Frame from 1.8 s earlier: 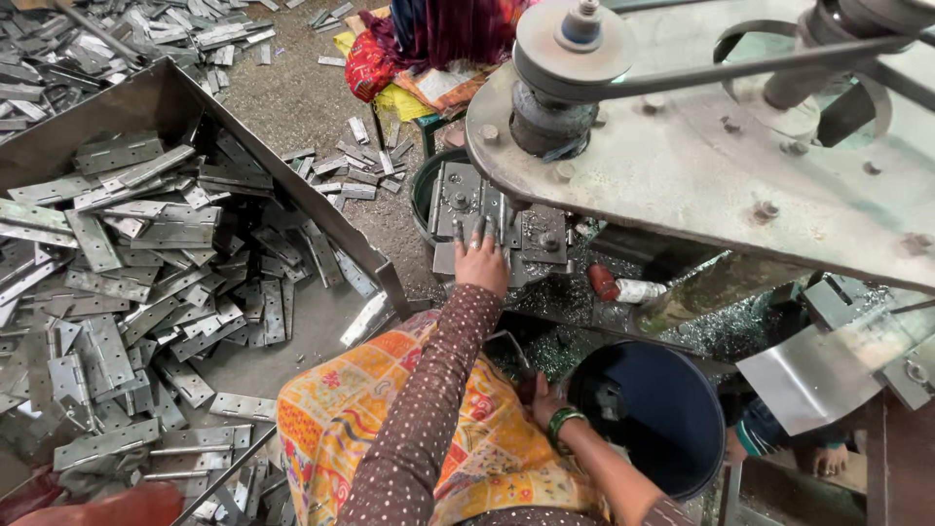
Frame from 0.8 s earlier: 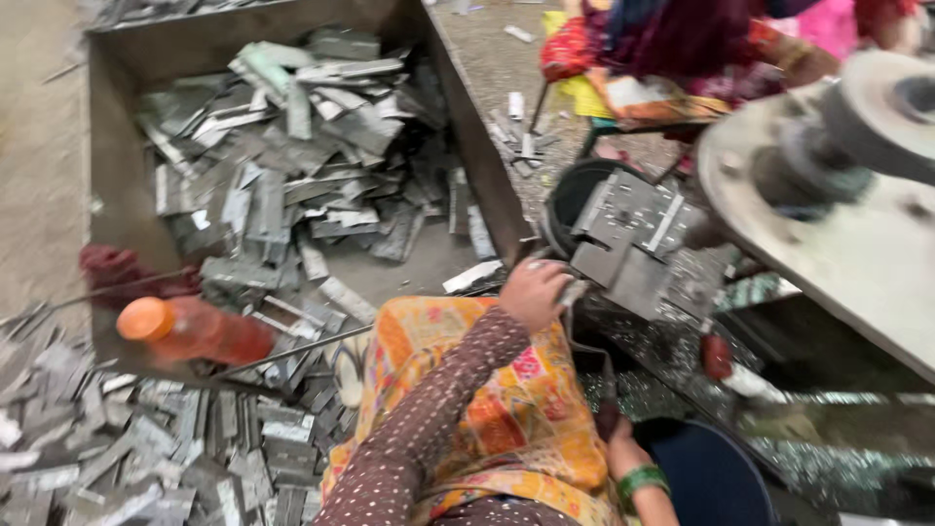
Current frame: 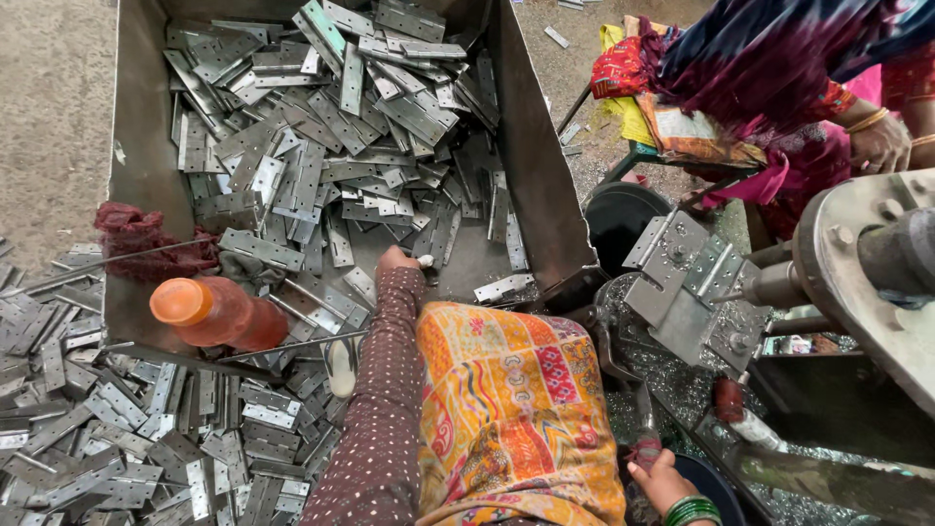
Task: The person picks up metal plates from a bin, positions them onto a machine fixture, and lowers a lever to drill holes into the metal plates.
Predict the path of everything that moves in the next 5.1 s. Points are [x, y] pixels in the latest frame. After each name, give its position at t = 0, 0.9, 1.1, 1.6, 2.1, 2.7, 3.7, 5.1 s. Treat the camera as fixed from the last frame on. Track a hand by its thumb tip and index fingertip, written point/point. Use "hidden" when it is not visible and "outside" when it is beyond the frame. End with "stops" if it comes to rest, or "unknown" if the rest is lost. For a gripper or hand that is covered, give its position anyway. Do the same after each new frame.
metal lever with red grip: [643, 412] [632, 399] [641, 400] [619, 400] [640, 399] [615, 403] [608, 400] [642, 400]
steel hinge plate: [408, 251] [651, 313] [726, 313] [713, 301] [711, 298] [708, 290] [717, 276] [743, 364]
left hand: [420, 260]/[403, 259] [603, 340]/[616, 334] [683, 356]/[695, 347] [667, 334]/[669, 316] [672, 338]/[668, 325] [672, 322]/[665, 311] [690, 305]/[675, 298] [698, 357]/[706, 346]
right hand: [626, 461]/[662, 458] [616, 440]/[643, 440] [621, 440]/[649, 441] [601, 436]/[622, 432] [628, 442]/[653, 438] [610, 430]/[619, 426] [600, 427]/[625, 405] [626, 445]/[636, 430]

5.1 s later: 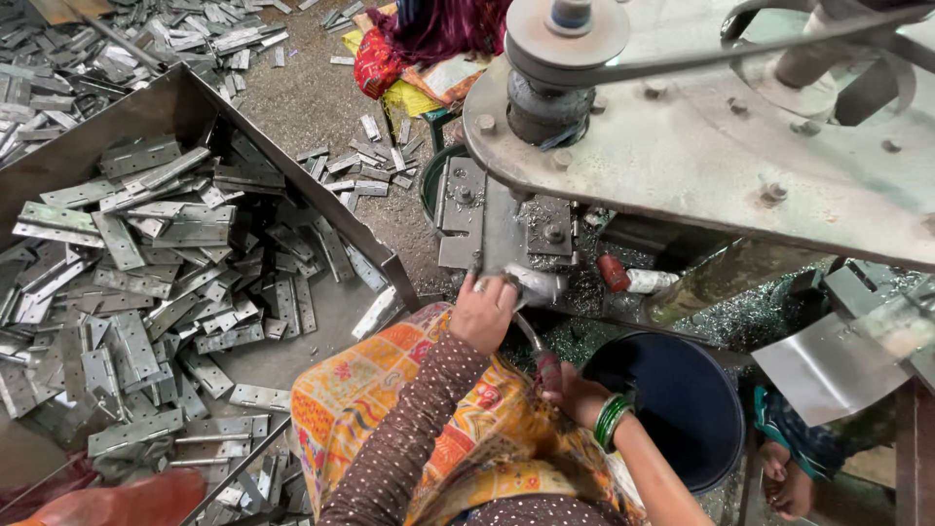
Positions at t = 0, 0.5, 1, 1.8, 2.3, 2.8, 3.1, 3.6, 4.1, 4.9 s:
metal lever with red grip: [538, 348] [537, 342] [527, 354] [533, 349] [531, 357] [534, 364] [541, 364] [563, 369] [557, 368] [554, 364]
steel hinge plate: [529, 285] [472, 249] [499, 235] [502, 220] [501, 216] stops
steel hinge plate: [295, 307] [295, 307] [295, 307] [295, 307] [295, 307] [295, 307] [295, 307] [295, 307] [289, 311] [313, 328]
left hand: [509, 298]/[509, 285] [494, 285]/[480, 256] [504, 279]/[493, 260] [501, 269]/[496, 263] [506, 259]/[501, 262] [503, 255]/[499, 256] [490, 277]/[482, 273] [305, 321]/[287, 311] [317, 316]/[295, 299] [301, 304]/[289, 303]
right hand: [545, 395]/[549, 375] [548, 392]/[564, 365] [531, 390]/[545, 382] [531, 392]/[557, 356] [532, 402]/[552, 365] [538, 407]/[551, 381] [541, 403]/[548, 387] [571, 427]/[591, 398] [569, 426]/[588, 399] [568, 421]/[592, 407]

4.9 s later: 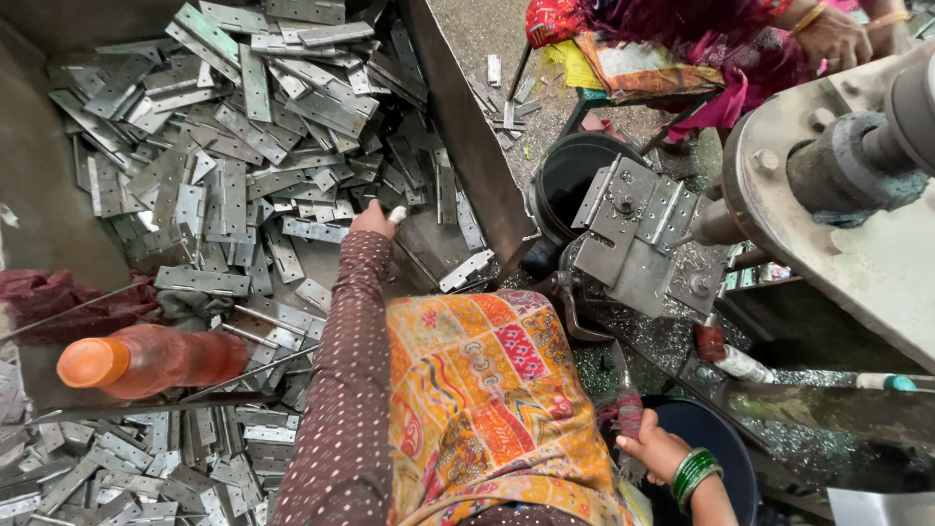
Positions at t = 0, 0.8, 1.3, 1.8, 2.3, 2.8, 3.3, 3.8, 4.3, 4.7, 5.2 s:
metal lever with red grip: [622, 377] [607, 362] [613, 362] [591, 364] [615, 356] [609, 351] [597, 357] [590, 362] [604, 362] stops
steel hinge plate: [402, 248] [599, 249] [645, 262] [652, 253] [657, 221] [662, 226] [666, 219] [658, 213] [638, 294] [673, 263] [641, 271]
left hand: [392, 218]/[378, 212] [559, 233]/[552, 211] [621, 300]/[611, 274] [621, 284]/[615, 268] [634, 260]/[629, 239] [632, 265]/[624, 257] [638, 257]/[627, 252] [630, 242]/[624, 239] [607, 321]/[610, 301] [635, 282]/[637, 272] [616, 313]/[608, 271]
right hand: [620, 437]/[645, 432] [604, 421]/[631, 403] [607, 418]/[634, 402] [584, 399]/[600, 387] [614, 401]/[631, 397] [613, 410]/[631, 397] [603, 398]/[615, 383] [594, 393]/[602, 382] [603, 408]/[623, 403] stops

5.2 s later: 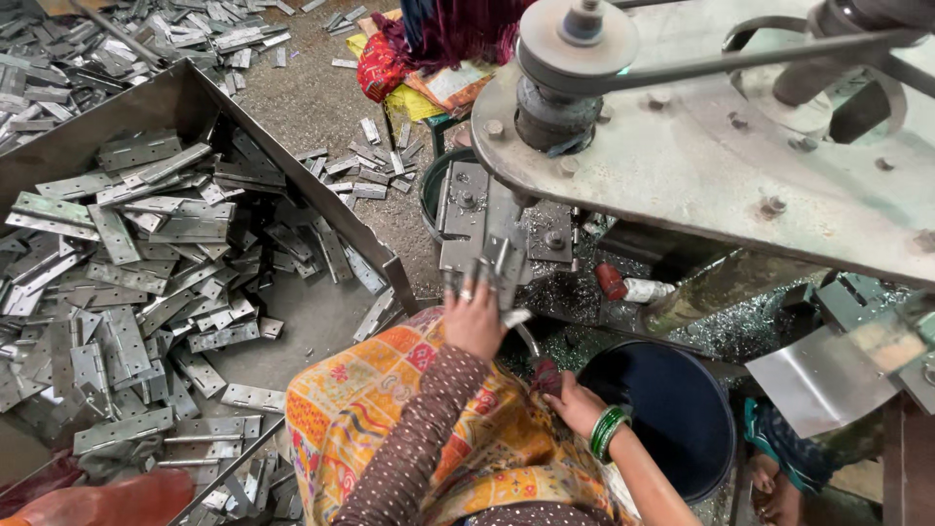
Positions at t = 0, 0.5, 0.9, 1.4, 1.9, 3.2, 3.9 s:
steel hinge plate: [501, 263] [503, 245] [505, 247] [505, 238] [508, 230] [508, 209] [497, 214]
left hand: [507, 306]/[488, 273] [509, 281]/[498, 261] [508, 291]/[498, 275] [502, 277]/[499, 267] [508, 279]/[502, 269] [509, 258]/[502, 258] [481, 281]/[474, 264]

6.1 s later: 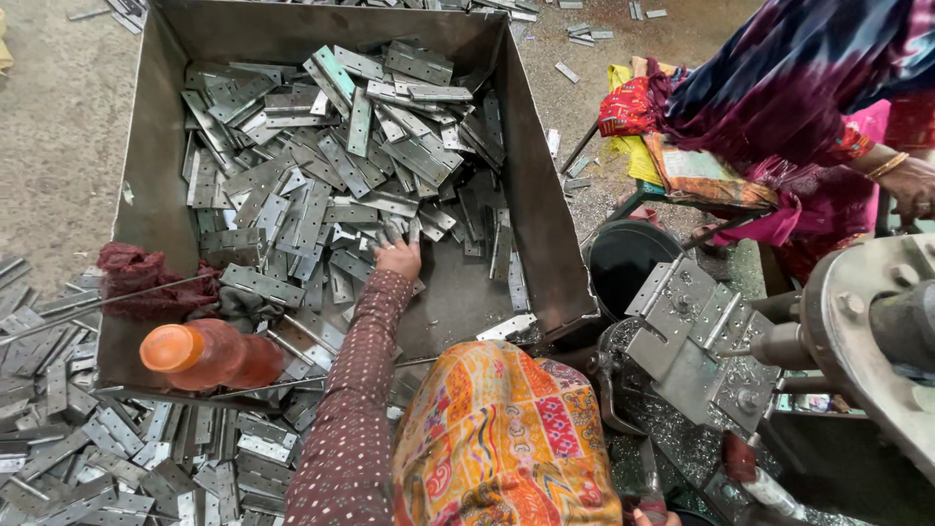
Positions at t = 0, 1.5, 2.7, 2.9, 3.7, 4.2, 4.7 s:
metal lever with red grip: [649, 470] [635, 462] [621, 445] [622, 444] [618, 441] [616, 435] [599, 441]
steel hinge plate: hidden [369, 297] [683, 346] [683, 344] [688, 328] [700, 321] [701, 321]
left hand: [409, 252]/[408, 239] [401, 291]/[395, 279] [657, 382]/[655, 364] [658, 382]/[656, 360] [663, 367]/[657, 353] [670, 358]/[669, 342] [678, 354]/[670, 343]
right hand: [637, 480]/[668, 486] [619, 496]/[643, 503] [608, 475]/[629, 484] [609, 474]/[628, 485] [606, 477]/[625, 482] [597, 472]/[614, 474] [594, 464]/[606, 468]

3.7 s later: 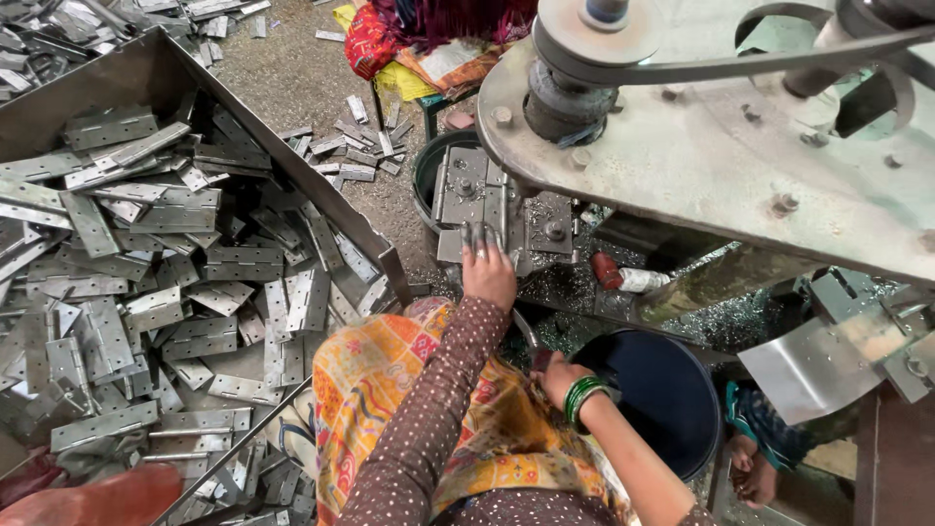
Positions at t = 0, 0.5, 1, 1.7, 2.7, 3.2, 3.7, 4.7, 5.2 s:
steel hinge plate: [503, 218] [505, 206] [504, 206] [504, 187] [464, 239] [504, 240] [501, 235] [505, 205] [502, 193]
left hand: [505, 261]/[498, 253] [504, 251]/[499, 239] [504, 244]/[498, 239] [500, 228]/[493, 226] [494, 254]/[495, 230] [511, 280]/[495, 255] [504, 277]/[493, 257] [512, 240]/[501, 232] [501, 233]/[498, 229]

